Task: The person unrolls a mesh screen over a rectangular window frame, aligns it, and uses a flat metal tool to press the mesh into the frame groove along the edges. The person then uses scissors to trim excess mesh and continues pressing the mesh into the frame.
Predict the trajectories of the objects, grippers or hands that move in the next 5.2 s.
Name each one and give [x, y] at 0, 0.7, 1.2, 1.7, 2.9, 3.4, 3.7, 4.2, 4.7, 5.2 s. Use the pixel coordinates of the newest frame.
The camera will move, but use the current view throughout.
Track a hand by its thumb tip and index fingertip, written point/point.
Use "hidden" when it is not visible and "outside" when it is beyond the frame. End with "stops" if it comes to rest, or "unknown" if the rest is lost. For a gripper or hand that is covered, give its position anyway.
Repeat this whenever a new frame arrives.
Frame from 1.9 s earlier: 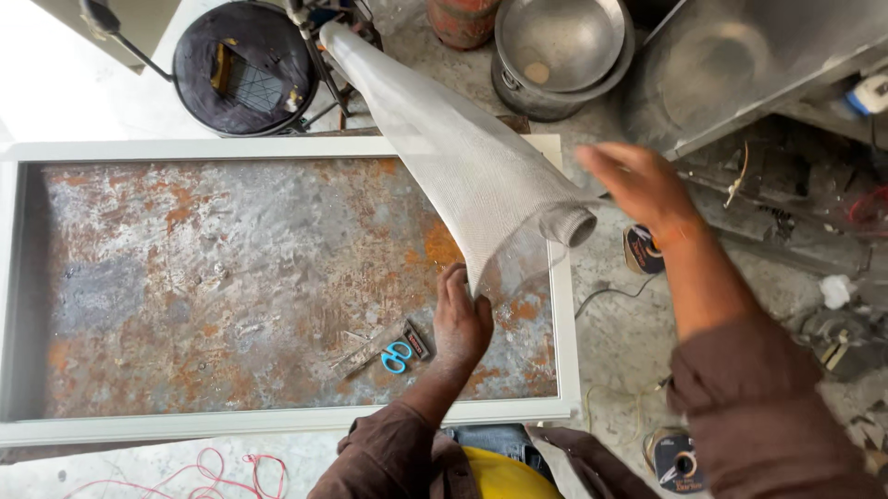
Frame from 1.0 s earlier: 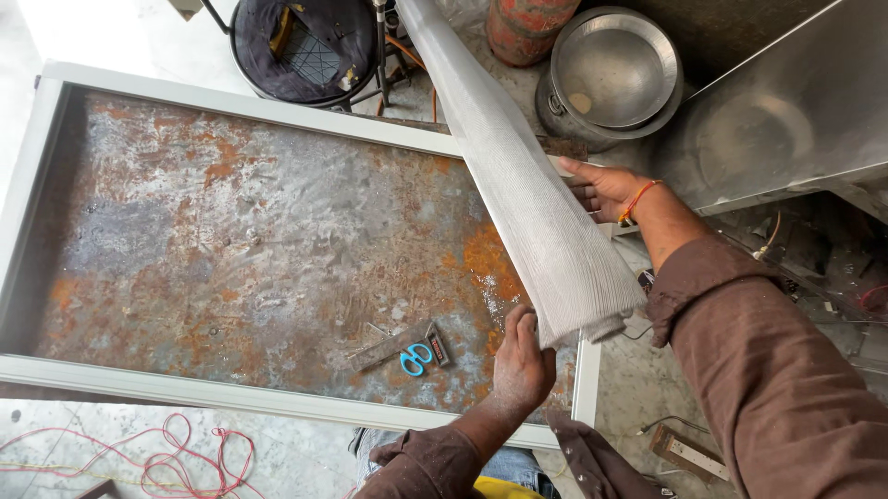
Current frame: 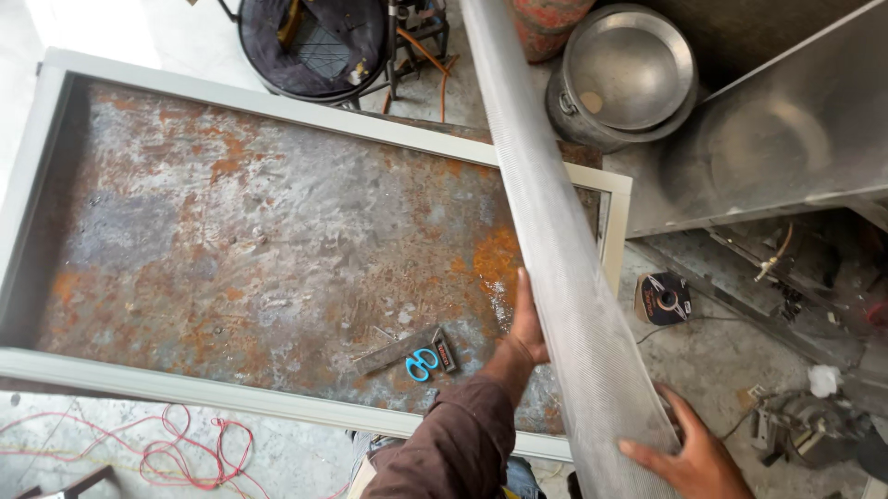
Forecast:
roll of grey mesh screen: [555, 256] [409, 190] [314, 208] [335, 228] [361, 246] [370, 269] [361, 268] [326, 279] [337, 332] [358, 336]
flat metal try square: [418, 348] [418, 348] [418, 348] [418, 348] [488, 345] [461, 352] [445, 357] hidden hidden hidden
blue-handled scissors: [418, 363] [418, 363] [422, 363] [407, 388] [469, 345] [452, 346] [441, 346] hidden hidden hidden
left hand: [520, 272]/[579, 281] [393, 226]/[419, 207] [404, 360]/[411, 338] [398, 374]/[400, 362] [453, 332]/[458, 326] [349, 328]/[347, 304] [333, 319]/[348, 299] [290, 330]/[305, 309] [359, 392]/[364, 366] [405, 403]/[405, 388]
right hand: [629, 440]/[660, 390] [558, 321]/[587, 256] [502, 332]/[513, 316] [489, 354]/[498, 341] [449, 411]/[465, 371] [474, 385]/[494, 369] [593, 431]/[603, 433] [563, 386]/[573, 386] [569, 419]/[580, 417] [573, 426]/[582, 420]

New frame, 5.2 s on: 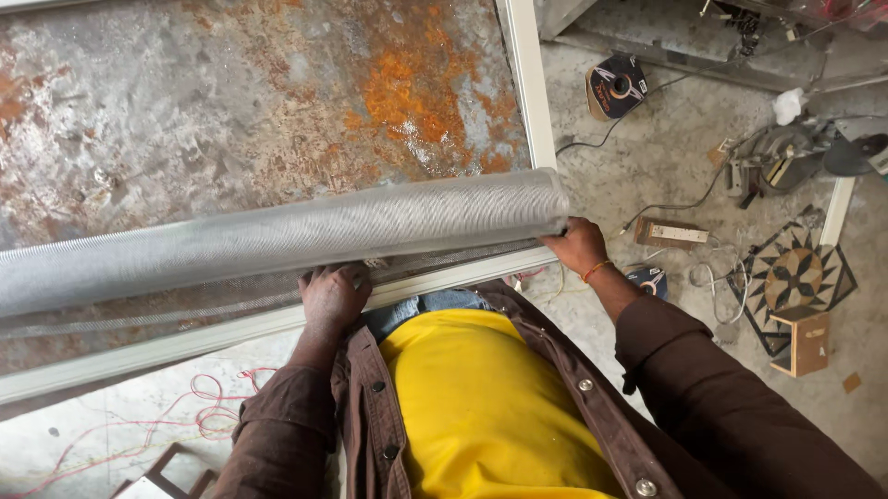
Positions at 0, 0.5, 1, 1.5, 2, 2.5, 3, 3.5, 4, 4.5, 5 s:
roll of grey mesh screen: [284, 238] [274, 239] [270, 234] [275, 239] [255, 248] [245, 245] [258, 244] [259, 219] [249, 221] [225, 224] [276, 182]
white rectangular window frame: [257, 152] [257, 152] [257, 152] [257, 152] [257, 152] [227, 153] [244, 158] [254, 141] [227, 149] [201, 154] [244, 126]
left hand: [365, 282]/[361, 269] [361, 280]/[362, 272] [364, 276]/[364, 269] [365, 279]/[364, 273] [391, 297]/[372, 263] [388, 299]/[367, 268] [390, 299]/[367, 271] [383, 281]/[358, 257] [363, 283]/[334, 261] [418, 266]/[404, 239] [417, 269]/[411, 247]
right hand: [540, 236]/[549, 228] [543, 237]/[546, 221] [542, 241]/[539, 230] [549, 238]/[534, 233] [540, 266]/[536, 244] [473, 269]/[460, 248] [440, 260]/[439, 255] [446, 272]/[438, 243] [422, 271]/[413, 242] [430, 256]/[417, 231] [378, 231]/[343, 219]

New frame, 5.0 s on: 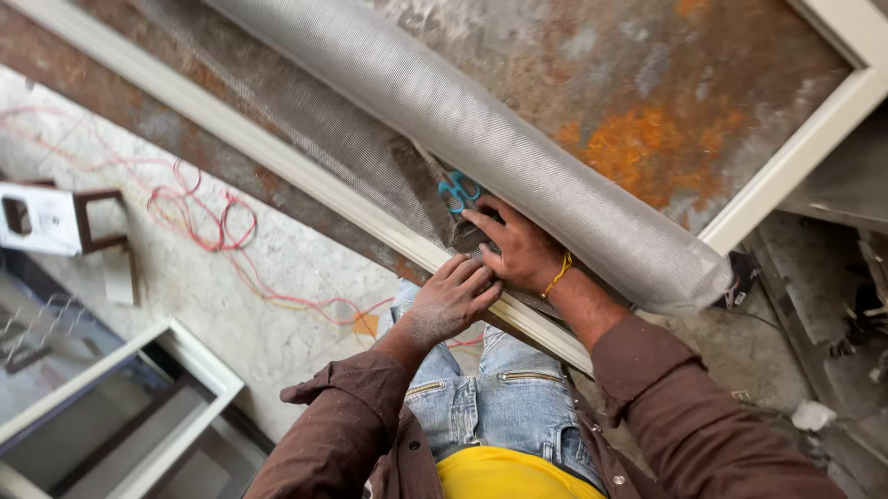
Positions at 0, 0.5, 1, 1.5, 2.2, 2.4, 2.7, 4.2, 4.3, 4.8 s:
roll of grey mesh screen: [451, 118] [492, 137] [503, 123] [531, 129] [481, 147] [478, 140] [482, 131] [397, 144] [395, 144] [375, 135]
flat metal try square: [458, 222] [514, 215] [526, 214] [533, 226] [531, 263] [533, 256] [540, 258] [555, 278] [565, 317] [532, 361]
white rectangular window frame: [506, 62] [527, 102] stops
left hand: [482, 304]/[498, 284] [482, 308]/[496, 287] [483, 306]/[497, 284] [481, 305]/[498, 285] [484, 307]/[485, 272] [480, 310]/[478, 263] [474, 297]/[481, 265] [472, 316]/[487, 267] [472, 315]/[488, 260] [476, 317]/[496, 264]
right hand: [488, 247]/[474, 210] [527, 244]/[520, 221] [565, 224]/[548, 213] [560, 215]/[555, 218] [545, 262]/[544, 253] [555, 254]/[546, 240] [559, 249]/[556, 233] [571, 279]/[577, 271] [580, 313]/[581, 309] [566, 352]/[557, 340]

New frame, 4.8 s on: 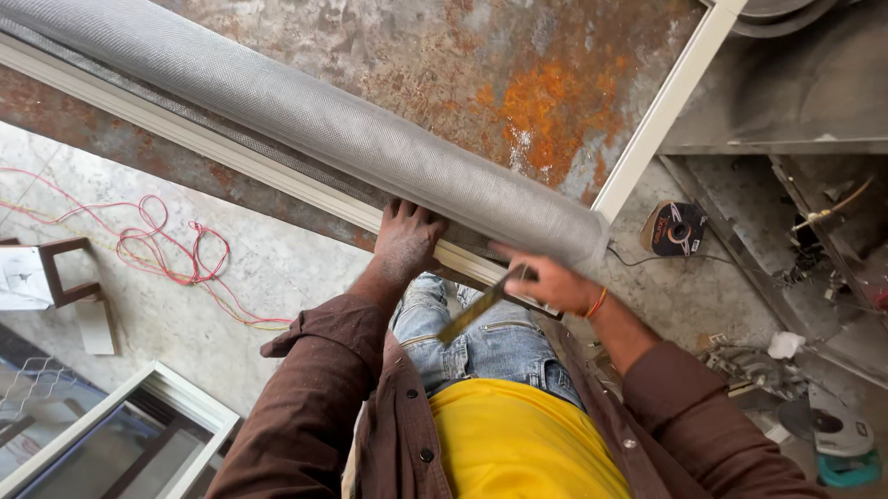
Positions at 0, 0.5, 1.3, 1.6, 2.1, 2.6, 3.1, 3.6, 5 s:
roll of grey mesh screen: [312, 122] [402, 112] [457, 132] [466, 137] [459, 173] [454, 162] [420, 156] [278, 109] [447, 122]
flat metal try square: [486, 301] [531, 206] [530, 225] [524, 225] [530, 249] [509, 222] [503, 216] [498, 212] [530, 180]
left hand: [434, 276]/[444, 226] [436, 272]/[442, 226] [523, 260]/[453, 278] [511, 263]/[459, 280] stops
right hand: [512, 285]/[505, 280] [555, 195]/[555, 195] [541, 210]/[542, 211] [537, 213]/[540, 213] [532, 244]/[537, 235] [517, 215]/[522, 209] [513, 208]/[518, 203] [512, 207]/[516, 204] [549, 168]/[555, 165]

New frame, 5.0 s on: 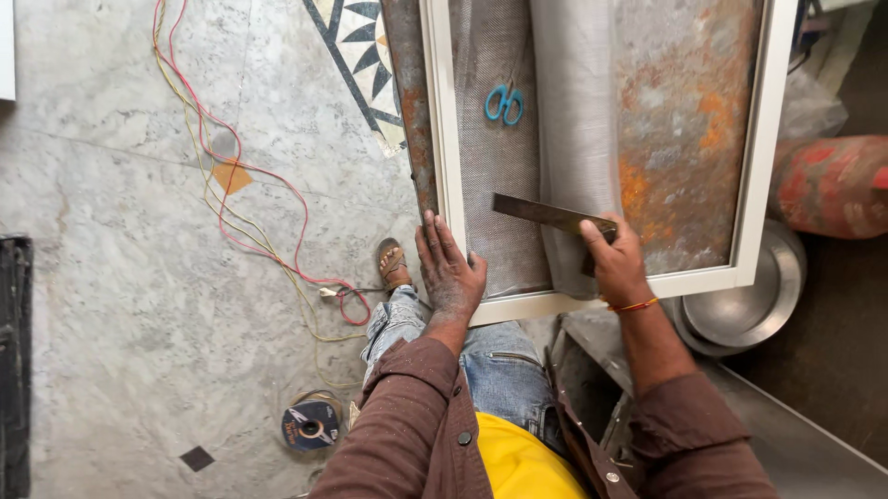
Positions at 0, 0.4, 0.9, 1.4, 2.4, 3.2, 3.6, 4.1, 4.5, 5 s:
roll of grey mesh screen: [572, 111] [560, 90] [556, 89] [555, 87] [573, 102] [589, 90] [596, 89] [621, 60] [635, 55] [645, 72]
flat metal try square: [558, 218] [524, 232] [516, 233] [519, 226] [547, 242] [599, 213] [627, 215] [585, 194] [635, 154] [663, 137]
left hand: [470, 256]/[434, 218] [467, 255]/[433, 217] [467, 256]/[435, 217] [468, 256]/[437, 217] [467, 258]/[436, 219] [610, 254]/[572, 245] [614, 247]/[557, 239] [647, 244]/[583, 222] [669, 229]/[603, 213] [663, 225]/[618, 211]
right hand: [582, 225]/[583, 229] [548, 227]/[545, 216] [533, 236]/[529, 226] [542, 230]/[539, 221] [589, 222]/[582, 212] [612, 210]/[617, 199] [640, 229]/[650, 203] [607, 204]/[629, 173] [647, 178]/[663, 141] [664, 172]/[671, 155]

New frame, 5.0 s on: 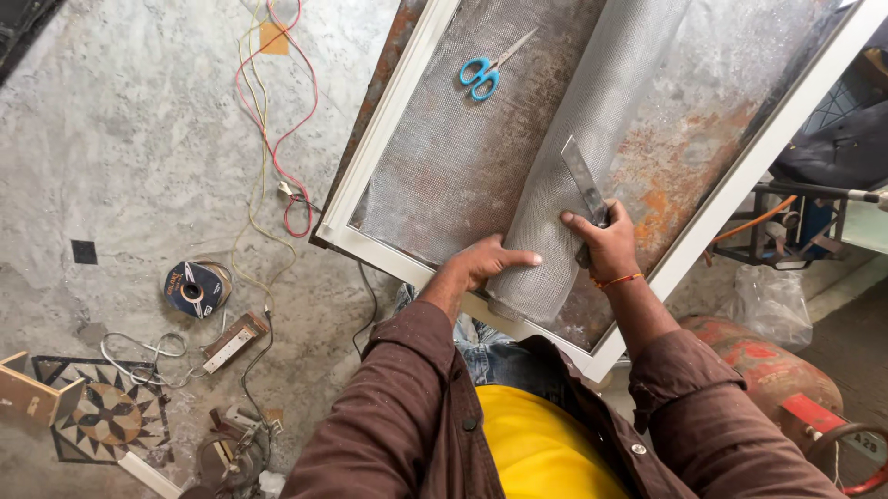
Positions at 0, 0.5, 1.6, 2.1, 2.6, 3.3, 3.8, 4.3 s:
roll of grey mesh screen: [604, 118] [621, 103] [675, 158] [715, 170] [716, 186] [708, 159] [704, 155] [694, 149]
flat metal try square: [586, 186] [538, 173] [669, 226] [687, 235] [728, 284] [690, 268] [600, 282] [598, 270]
white rectangular window frame: [610, 90] [610, 90] [610, 90] [610, 90] [610, 90] [591, 105] [569, 117] [572, 103]
left hand: [538, 259]/[526, 240] [543, 264]/[507, 233] [640, 297]/[585, 244] [694, 346]/[650, 275] [552, 315]/[562, 302] [513, 342]/[515, 305] [521, 342]/[514, 301] [526, 337]/[525, 309]
right hand: [567, 215]/[586, 209] [528, 213]/[585, 209] [651, 257]/[685, 242] [684, 273]/[701, 263] [703, 278]/[696, 251] [662, 300]/[661, 278] [628, 294]/[637, 260] [624, 264]/[625, 243]

